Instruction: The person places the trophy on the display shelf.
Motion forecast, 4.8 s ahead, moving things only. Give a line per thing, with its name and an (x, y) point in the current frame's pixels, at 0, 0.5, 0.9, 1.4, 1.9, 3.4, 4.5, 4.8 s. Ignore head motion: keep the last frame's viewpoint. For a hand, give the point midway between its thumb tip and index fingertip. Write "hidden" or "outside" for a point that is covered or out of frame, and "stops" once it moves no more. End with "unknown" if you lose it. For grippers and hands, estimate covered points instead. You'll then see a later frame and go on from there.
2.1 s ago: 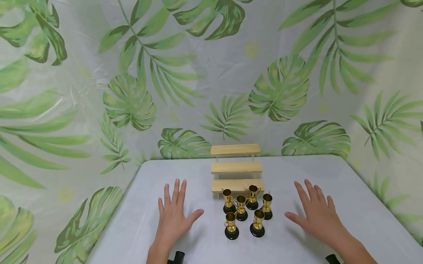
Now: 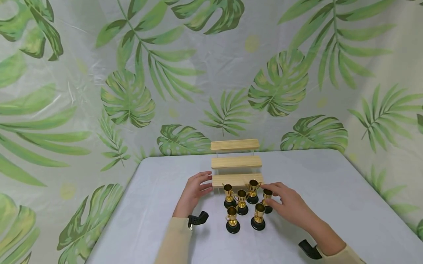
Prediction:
small gold trophy with black base: (267, 201) (267, 201) (267, 202) (267, 202) (268, 203) (276, 199) (276, 187) (275, 183)
right hand: (265, 192) (264, 192) (264, 195) (265, 195) (266, 197) (275, 190) (277, 178) (275, 175)

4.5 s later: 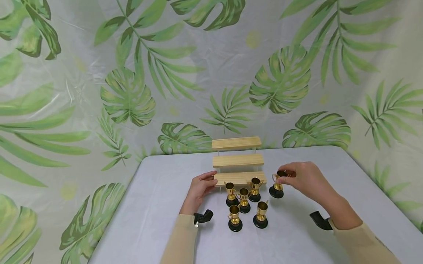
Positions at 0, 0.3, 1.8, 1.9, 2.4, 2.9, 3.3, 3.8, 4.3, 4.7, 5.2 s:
small gold trophy with black base: (278, 185) (277, 181) (266, 163) (265, 162) (256, 155) (247, 149) (238, 142) (230, 134) (224, 133) (221, 134) (221, 135)
right hand: (279, 176) (278, 173) (266, 155) (264, 154) (256, 148) (247, 141) (237, 135) (229, 126) (223, 126) (219, 127) (217, 129)

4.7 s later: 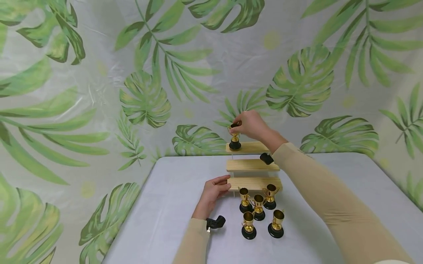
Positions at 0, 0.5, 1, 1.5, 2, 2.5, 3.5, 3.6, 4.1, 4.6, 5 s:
right hand: (233, 130) (232, 132) (232, 131) (232, 129) (232, 129) (235, 126) (244, 128) (245, 128) (253, 134) (261, 150) (264, 162)

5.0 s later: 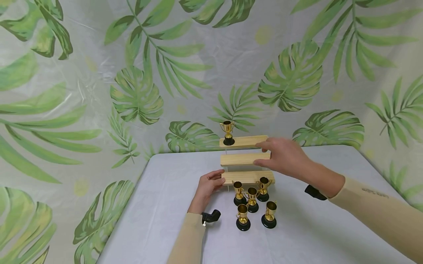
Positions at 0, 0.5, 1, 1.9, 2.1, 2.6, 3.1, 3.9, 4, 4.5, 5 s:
small gold trophy with black base: (270, 215) (270, 215) (270, 215) (270, 215) (270, 215) (270, 215) (270, 215) (270, 215) (270, 216) (276, 211) (282, 208)
right hand: (257, 156) (262, 173) (264, 190) (270, 206) (272, 207) (270, 207) (271, 207) (272, 208) (272, 208) (277, 204) (283, 202)

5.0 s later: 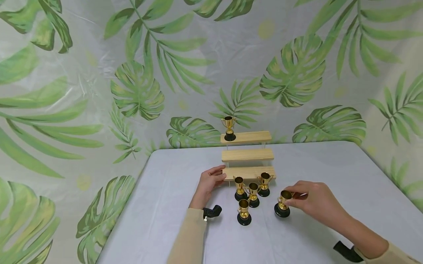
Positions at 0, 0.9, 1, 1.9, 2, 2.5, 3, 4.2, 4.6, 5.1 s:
small gold trophy with black base: (284, 204) (291, 193) (291, 190) (291, 177) (291, 175) (288, 170) (286, 165) (275, 149) (271, 144) (265, 138)
right hand: (285, 197) (294, 186) (295, 183) (294, 170) (294, 169) (292, 163) (289, 158) (280, 141) (276, 135) (270, 131)

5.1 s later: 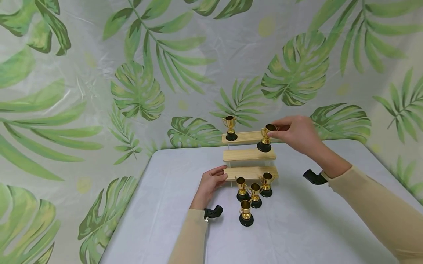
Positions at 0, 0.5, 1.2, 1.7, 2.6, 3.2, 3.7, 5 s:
small gold trophy with black base: (266, 139) (261, 135) (255, 130) (250, 128) (247, 128) stops
right hand: (271, 131) (265, 126) (258, 121) (252, 120) (248, 120) (247, 119) (246, 119) (250, 113)

